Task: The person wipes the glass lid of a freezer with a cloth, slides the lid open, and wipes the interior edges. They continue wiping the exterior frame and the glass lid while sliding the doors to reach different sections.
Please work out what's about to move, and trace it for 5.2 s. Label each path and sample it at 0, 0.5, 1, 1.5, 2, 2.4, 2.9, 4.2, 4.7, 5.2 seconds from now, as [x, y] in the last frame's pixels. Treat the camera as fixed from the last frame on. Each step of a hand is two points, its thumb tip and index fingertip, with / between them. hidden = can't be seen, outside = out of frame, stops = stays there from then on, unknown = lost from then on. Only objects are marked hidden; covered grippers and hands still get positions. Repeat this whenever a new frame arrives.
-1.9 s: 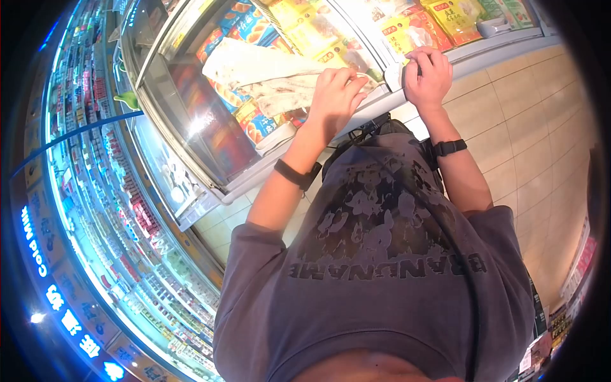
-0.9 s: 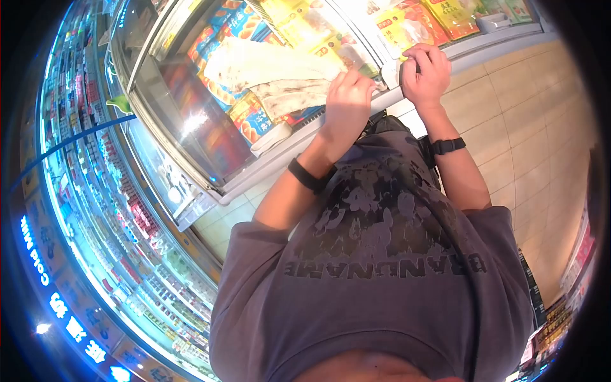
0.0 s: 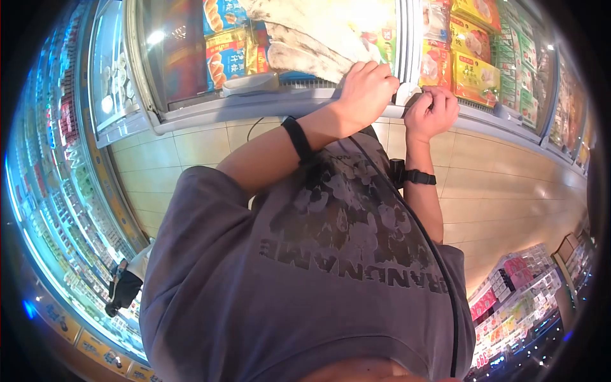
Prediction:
stained white cloth: [310, 33] [309, 39] [311, 41] [308, 38] [308, 36] [307, 34] [306, 33] [301, 22] stops
left hand: [388, 92]/[391, 91] [386, 92]/[390, 90] [389, 94]/[390, 92] [384, 92]/[386, 92] [377, 92]/[381, 91] [379, 93]/[384, 93] [384, 95]/[388, 90] [365, 99]/[368, 97] [379, 93]/[379, 92] [389, 94]/[386, 92]

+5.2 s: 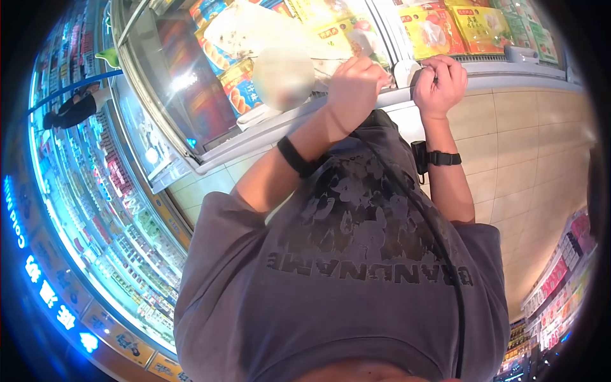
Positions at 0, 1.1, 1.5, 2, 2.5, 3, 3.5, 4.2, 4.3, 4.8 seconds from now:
stained white cloth: [272, 48] [266, 53] [265, 51] [270, 59] [270, 58] [262, 54] [259, 47] [261, 39] [252, 42] [251, 36]
left hand: [384, 80]/[382, 79] [374, 84]/[373, 81] [325, 98]/[323, 97] [309, 102]/[308, 102] [322, 102]/[326, 99] [299, 110]/[299, 109] [294, 110]/[295, 105] [334, 95]/[333, 91] [307, 102]/[310, 98] [343, 47]/[341, 42]

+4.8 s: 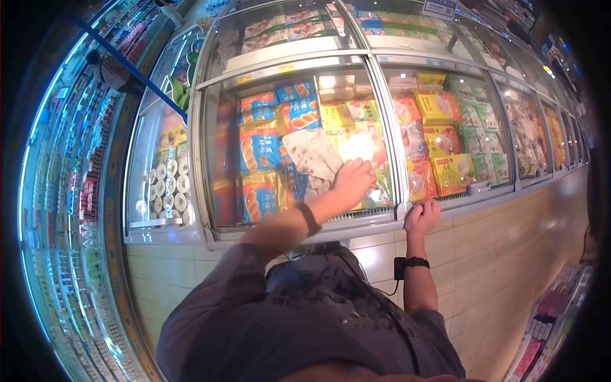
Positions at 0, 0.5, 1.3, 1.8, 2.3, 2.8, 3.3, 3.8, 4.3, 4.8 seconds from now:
stained white cloth: [315, 158] [312, 157] [303, 178] [293, 181] [296, 189] [392, 204] [361, 216] [363, 215] [355, 223] [346, 229]
sliding glass freezer lid: [296, 138] [296, 151] [295, 165] stops
left hand: [372, 187]/[371, 183] [326, 218]/[327, 214] [285, 204]/[293, 190] [278, 212]/[284, 200] [285, 188]/[295, 174] [267, 201]/[273, 195] [241, 220]/[242, 215] [233, 225]/[228, 215] [234, 229]/[230, 220] [234, 230]/[230, 222]
right hand: [421, 204]/[419, 204] [420, 202]/[421, 201] [319, 202]/[313, 194] [294, 214]/[284, 199] [307, 204]/[313, 200] [354, 199]/[362, 199] [331, 224]/[334, 219] [337, 221]/[341, 215] [323, 229]/[327, 223] [308, 235]/[317, 230]

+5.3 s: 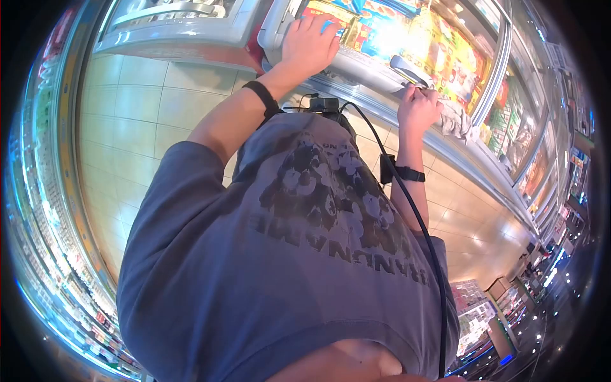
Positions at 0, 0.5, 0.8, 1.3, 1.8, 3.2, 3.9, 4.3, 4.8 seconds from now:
stained white cloth: [449, 115] [449, 113] [444, 110] [441, 105] [442, 107] [437, 101] [433, 98] [409, 78] [399, 76]
left hand: [335, 39]/[338, 28] [335, 38]/[340, 27] [335, 39]/[339, 28] [334, 37]/[339, 27] [333, 38]/[337, 27] [334, 41]/[340, 29] [313, 17]/[315, 4] outside outside
right hand: [409, 86]/[411, 91] [411, 86]/[415, 90] [403, 81]/[407, 84] [404, 80]/[407, 82] [411, 83]/[412, 84] [399, 78]/[401, 81] [380, 64]/[381, 66] [349, 50]/[347, 51] [335, 46]/[334, 43]

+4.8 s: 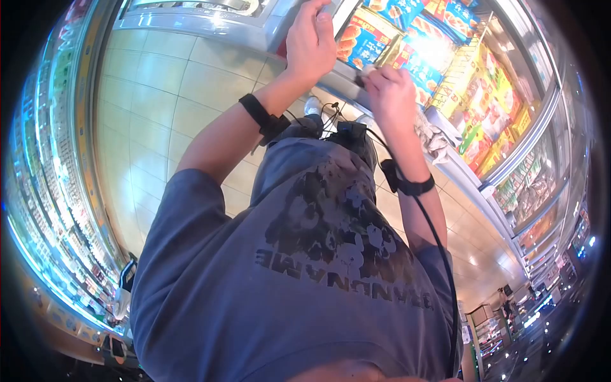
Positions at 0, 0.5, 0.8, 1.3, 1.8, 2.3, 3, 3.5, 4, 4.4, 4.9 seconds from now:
stained white cloth: [428, 137] [420, 127] [387, 90] [379, 82] [402, 85] [413, 99] [435, 111] [434, 111] [490, 116] [499, 118] [492, 114]
left hand: [327, 16]/outside [307, 13]/[322, 4] [315, 16]/[324, 6] [322, 23]/[326, 9] [324, 22]/[327, 6] [324, 19]/[328, 8] [329, 23]/[331, 10] [333, 23]/[329, 10] [336, 25]/[327, 8] [344, 29]/[331, 8] [348, 28]/[327, 3]
right hand: [369, 85]/[369, 81] [351, 66]/[349, 66] [373, 15]/[374, 18] [362, 23]/[364, 23] [344, 63]/[340, 58] [354, 70]/[352, 68] [408, 106]/[407, 106] [408, 109]/[408, 109] [559, 153]/[559, 147] [483, 112]/[480, 107] [450, 116]/[446, 108]

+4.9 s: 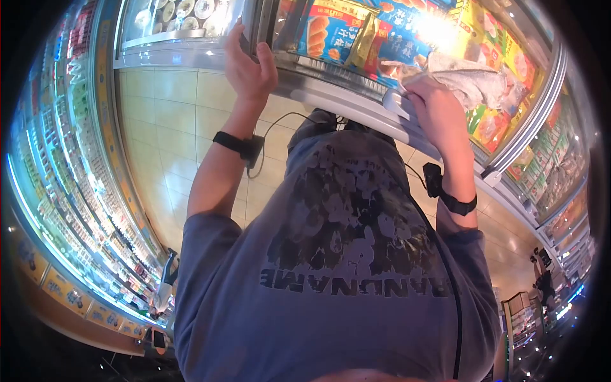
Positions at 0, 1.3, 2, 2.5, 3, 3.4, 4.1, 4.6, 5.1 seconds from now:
stained white cloth: [470, 84] [456, 90] [459, 89] [454, 89] [461, 93] [459, 93] [467, 98] [471, 102] [478, 103]
right hand: [413, 97]/[407, 88] [412, 98]/[408, 92] [421, 101]/[414, 93] [428, 105]/[419, 92] [438, 111]/[431, 103] [430, 106]/[423, 99] [434, 108]/[432, 105] [443, 123]/[441, 120] [441, 115]/[439, 108]

